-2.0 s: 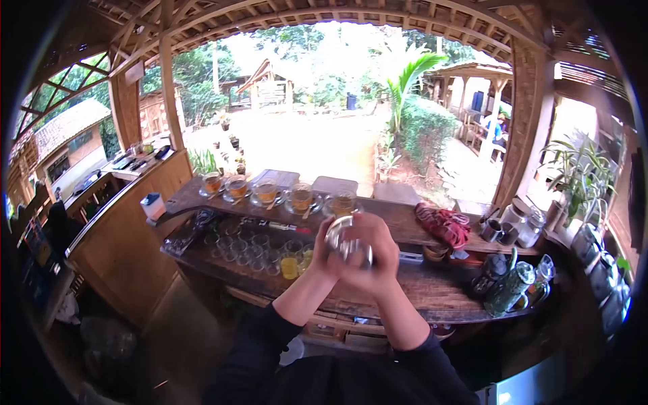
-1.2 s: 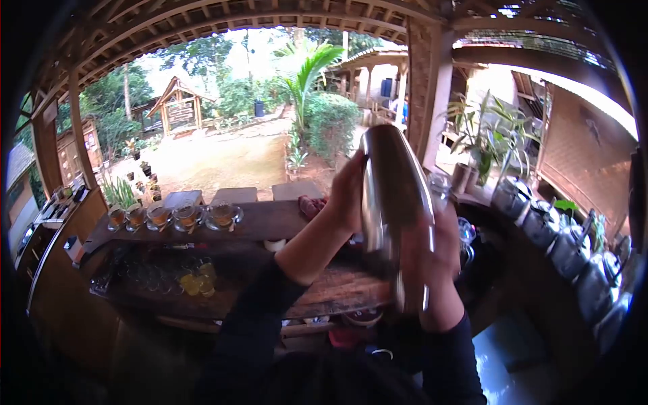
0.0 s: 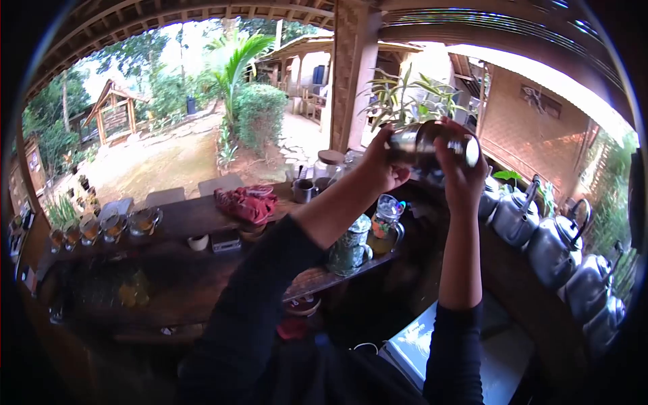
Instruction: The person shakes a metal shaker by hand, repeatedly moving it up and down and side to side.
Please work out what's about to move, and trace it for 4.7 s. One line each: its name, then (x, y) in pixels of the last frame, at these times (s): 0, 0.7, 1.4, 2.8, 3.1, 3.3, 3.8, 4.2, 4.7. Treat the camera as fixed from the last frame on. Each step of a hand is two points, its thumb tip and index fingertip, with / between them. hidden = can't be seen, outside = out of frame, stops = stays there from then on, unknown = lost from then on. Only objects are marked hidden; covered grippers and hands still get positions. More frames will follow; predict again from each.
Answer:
stainless steel cocktail shaker: (430, 147) (431, 218) (452, 175) (264, 259) (155, 234) (138, 300) (70, 307) (46, 306) hidden
left hand: (390, 122)/(409, 141) (385, 130)/(425, 129) (420, 125)/(445, 132) (237, 197)/(291, 183) (149, 243)/(187, 221) (99, 258)/(127, 235) (53, 288)/(66, 269) (47, 314)/(43, 296) unknown
right hand: (440, 149)/(450, 128) (429, 240)/(471, 211) (445, 198)/(474, 169) (255, 308)/(245, 311) (149, 258)/(144, 235) (150, 341)/(134, 330) (69, 330)/(59, 311) unknown

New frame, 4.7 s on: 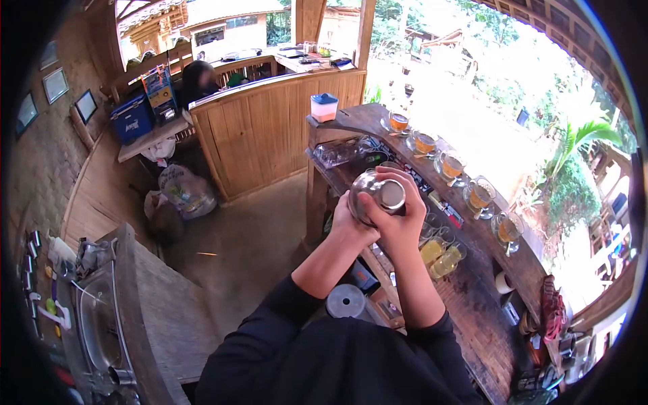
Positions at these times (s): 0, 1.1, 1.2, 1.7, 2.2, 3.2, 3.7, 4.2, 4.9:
stainless steel cocktail shaker: (375, 194) (375, 231) (382, 264) (401, 251) (382, 242) (368, 231) (391, 216) (389, 225) (378, 282)
left hand: (349, 186)/(375, 177) (358, 203)/(382, 196) (354, 193)/(406, 200) (369, 205)/(415, 207) (376, 213)/(389, 218) (352, 197)/(377, 192) (371, 187)/(396, 183) (368, 213)/(401, 213) (343, 212)/(415, 212)
right hand: (358, 216)/(377, 189) (356, 246)/(386, 218) (344, 323)/(359, 328) (379, 304)/(396, 288) (360, 279)/(376, 262) (354, 257)/(375, 230) (377, 239)/(396, 219) (374, 240)/(395, 221) (337, 329)/(340, 344)

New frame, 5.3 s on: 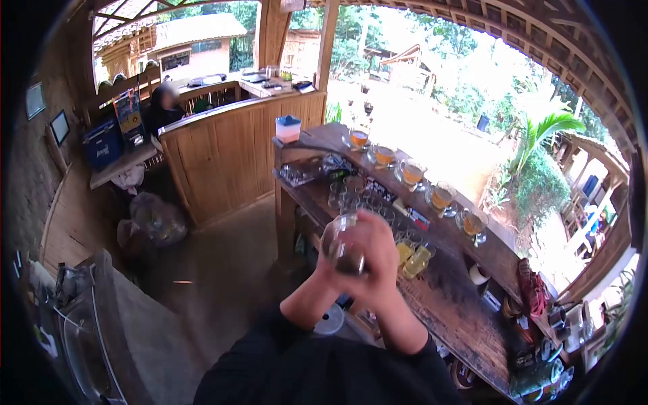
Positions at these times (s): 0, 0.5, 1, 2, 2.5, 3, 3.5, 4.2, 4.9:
stainless steel cocktail shaker: (346, 243) (356, 245) (362, 247) (352, 226) (348, 236) (327, 237) (329, 231) (316, 252) (306, 235)
left hand: (322, 226)/(355, 213) (325, 225)/(360, 217) (332, 221)/(360, 216) (336, 210)/(361, 207) (323, 209)/(364, 211) (303, 231)/(329, 212) (295, 220)/(328, 199) (290, 201)/(339, 201) (295, 210)/(313, 201)
right hand: (328, 266)/(346, 239) (337, 257)/(356, 237) (352, 253)/(376, 234) (335, 238)/(356, 210) (331, 250)/(348, 224) (313, 257)/(317, 230) (328, 236)/(327, 220) (300, 313)/(296, 296) (300, 275)/(291, 248)

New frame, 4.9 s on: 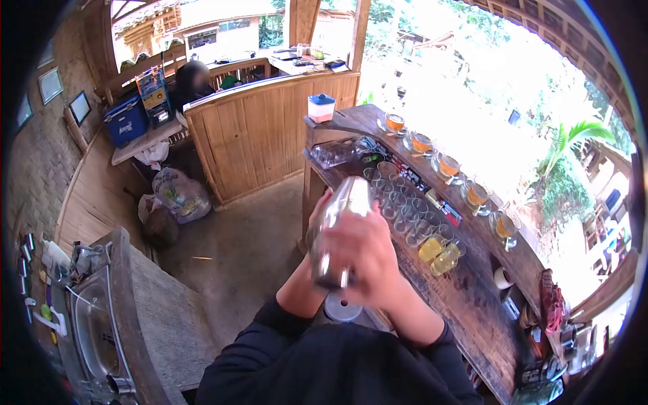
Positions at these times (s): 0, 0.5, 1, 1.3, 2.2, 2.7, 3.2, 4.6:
stainless steel cocktail shaker: (340, 233) (345, 235) (364, 226) (377, 267) (425, 231) (456, 260) (565, 333) hidden
left hand: (328, 200)/(351, 194) (326, 210)/(356, 207) (340, 214)/(365, 212) (327, 210)/(400, 200) (391, 187)/(435, 191) (432, 203)/(470, 214) (568, 271)/(579, 288) unknown
right hand: (331, 280)/(325, 251) (338, 264)/(345, 230) (351, 247)/(365, 218) (348, 335)/(360, 327) (409, 278)/(420, 261) (439, 323)/(447, 305) (545, 363)/(573, 352) unknown

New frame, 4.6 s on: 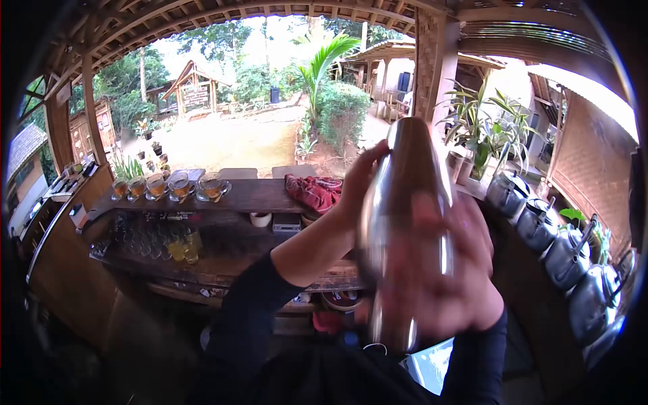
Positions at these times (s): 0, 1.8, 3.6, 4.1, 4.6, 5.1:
stainless steel cocktail shaker: (405, 231) (170, 194) (75, 246) (77, 250) (77, 245) (80, 237)
left hand: (377, 149)/(424, 153) (177, 184)/(196, 183) (74, 228)/(83, 208) (73, 231)/(83, 218) (76, 227)/(91, 215) (73, 216)/(92, 203)
right hand: (395, 269)/(398, 238) (152, 208)/(150, 181) (70, 281)/(64, 278) (75, 278)/(68, 279) (62, 238)/(64, 242) (74, 273)/(71, 262)

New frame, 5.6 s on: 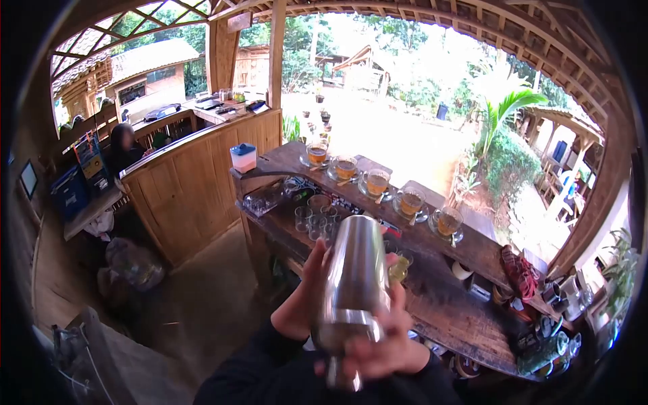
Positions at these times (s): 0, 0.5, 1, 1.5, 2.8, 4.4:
stainless steel cocktail shaker: (352, 299) (370, 284) (348, 295) (388, 294) hidden (585, 297)
left hand: (319, 240)/(374, 229) (348, 240)/(381, 241) (331, 245)/(372, 248) (361, 254)/(395, 251) unknown
right hand: (337, 359)/(349, 344) (355, 324)/(376, 309) (336, 341)/(345, 322) (388, 330)/(404, 307) unknown

